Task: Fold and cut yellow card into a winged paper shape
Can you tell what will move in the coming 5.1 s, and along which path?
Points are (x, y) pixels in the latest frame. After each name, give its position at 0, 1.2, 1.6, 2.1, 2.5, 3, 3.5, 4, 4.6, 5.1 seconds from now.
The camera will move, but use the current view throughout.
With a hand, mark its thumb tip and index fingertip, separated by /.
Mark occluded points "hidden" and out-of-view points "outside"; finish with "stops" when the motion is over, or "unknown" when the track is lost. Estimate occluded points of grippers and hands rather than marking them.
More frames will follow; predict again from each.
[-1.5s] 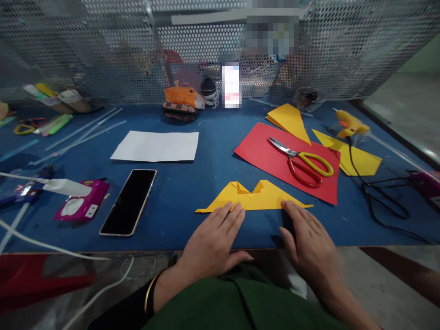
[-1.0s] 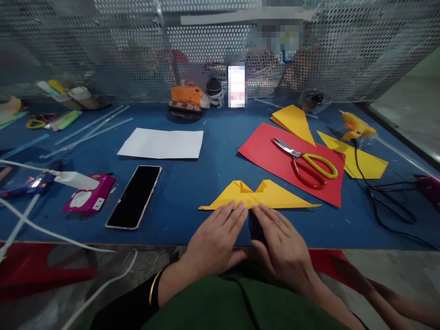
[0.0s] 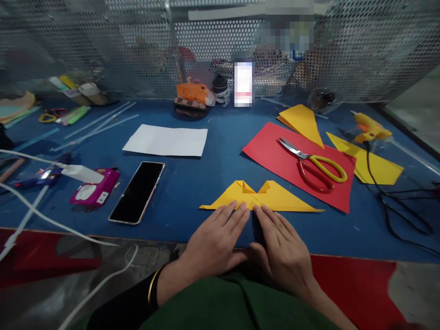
right hand: (254, 240)/(260, 209) (298, 233)/(313, 205) (266, 238)/(273, 203) (264, 235)/(268, 204) (262, 233)/(267, 204) (256, 246)/(261, 209) (276, 233)/(283, 209) (260, 233)/(263, 209) (252, 242)/(255, 210) (285, 235)/(287, 208)

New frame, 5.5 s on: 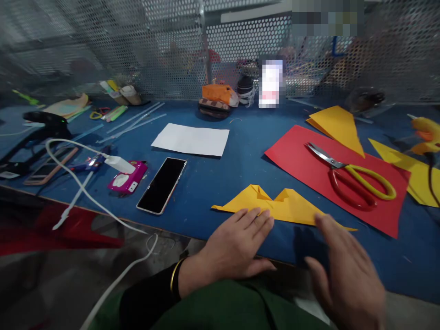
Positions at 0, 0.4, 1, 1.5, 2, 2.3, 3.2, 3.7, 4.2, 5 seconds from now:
left hand: (279, 269)/(272, 221) (258, 264)/(247, 214) (262, 256)/(262, 217) (275, 266)/(267, 217) (268, 256)/(253, 213) (230, 235)/(218, 203) (268, 225)/(273, 218) (269, 218)/(269, 219) (268, 215)/(265, 220) (269, 206)/(264, 213)
right hand: (305, 252)/(322, 218) (275, 248)/(278, 216) (270, 249)/(277, 214) (313, 248)/(335, 215) (274, 249)/(276, 219) (273, 248)/(276, 218) (320, 237)/(313, 223) (293, 222)/(282, 222) (287, 217)/(282, 218) (281, 209)/(277, 215)

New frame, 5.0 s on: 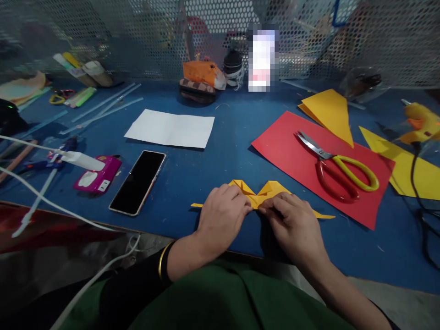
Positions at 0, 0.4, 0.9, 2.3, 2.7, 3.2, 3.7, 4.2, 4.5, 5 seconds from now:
left hand: (252, 203)/(247, 210) (250, 201)/(244, 206) (250, 199)/(245, 204) (280, 248)/(269, 208) (285, 250)/(270, 212) (293, 254)/(282, 209) (292, 254)/(284, 208) (294, 256)/(287, 207) (294, 258)/(285, 209) (293, 253)/(285, 207)
right hand: (264, 206)/(261, 211) (262, 206)/(262, 208) (267, 204)/(268, 204) (284, 205)/(286, 204) (291, 204)/(291, 202) (295, 205)/(299, 203) (294, 205)/(299, 201) (309, 207)/(313, 204) (313, 209)/(309, 207) (308, 231)/(316, 212)

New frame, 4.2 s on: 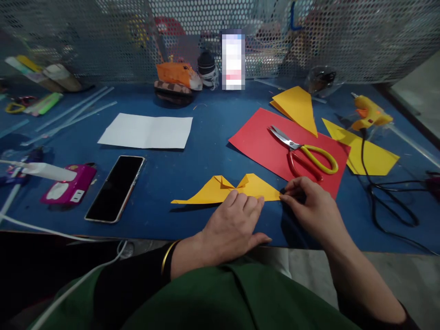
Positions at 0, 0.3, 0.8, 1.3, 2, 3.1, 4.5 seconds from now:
left hand: (272, 241)/(263, 197) (272, 242)/(262, 199) (271, 239)/(262, 198) (236, 215)/(241, 201) (221, 199)/(219, 205) (210, 198)/(207, 207) (202, 201)/(197, 207)
right hand: (283, 195)/(286, 192) (285, 196)/(282, 195) (283, 216)/(288, 199) (246, 227)/(248, 198) (232, 232)/(233, 203) (220, 230)/(223, 203) (211, 229)/(210, 204)

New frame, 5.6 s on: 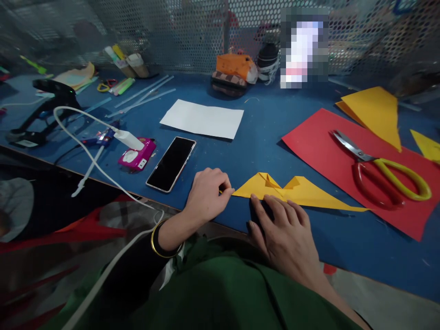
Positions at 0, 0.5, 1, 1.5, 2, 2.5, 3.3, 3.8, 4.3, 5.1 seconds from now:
left hand: (229, 187)/(226, 193) (255, 220)/(259, 198) (223, 213)/(229, 191) (252, 226)/(261, 201) (270, 228)/(270, 198) (280, 229)/(283, 200) (235, 209)/(236, 191) (268, 233)/(266, 199) (280, 241)/(281, 203) (283, 246)/(280, 204)
right hand: (253, 220)/(253, 197) (259, 222)/(255, 201) (263, 223)/(258, 198) (281, 223)/(281, 199) (342, 231)/(348, 209) (281, 229)/(293, 199) (332, 233)/(346, 205) (324, 231)/(339, 206) (281, 226)/(286, 200) (289, 230)/(298, 201)

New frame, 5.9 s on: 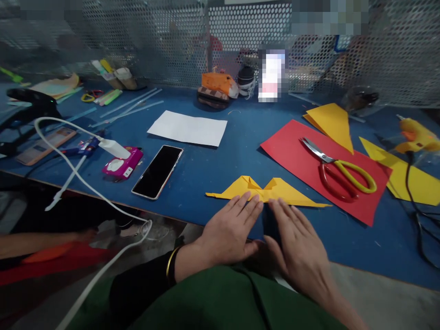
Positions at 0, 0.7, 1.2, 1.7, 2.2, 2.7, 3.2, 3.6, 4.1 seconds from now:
folded yellow winged card: (265, 192) (264, 193) (261, 180) (260, 175) stops
left hand: (263, 241)/(261, 204) (265, 249)/(255, 201) (234, 185)/(236, 183) (254, 198)/(254, 185) (250, 187)/(252, 184) (241, 185)/(245, 182) (256, 203)/(257, 183) (258, 203)/(256, 183) (223, 191)/(224, 179)
right hand: (266, 233)/(274, 201) (298, 223)/(305, 200) (297, 198)/(286, 190) (265, 201)/(256, 188) (269, 199)/(271, 183) (280, 197)/(283, 183) (280, 195)/(284, 183) (266, 199)/(262, 183) (298, 200)/(301, 182)

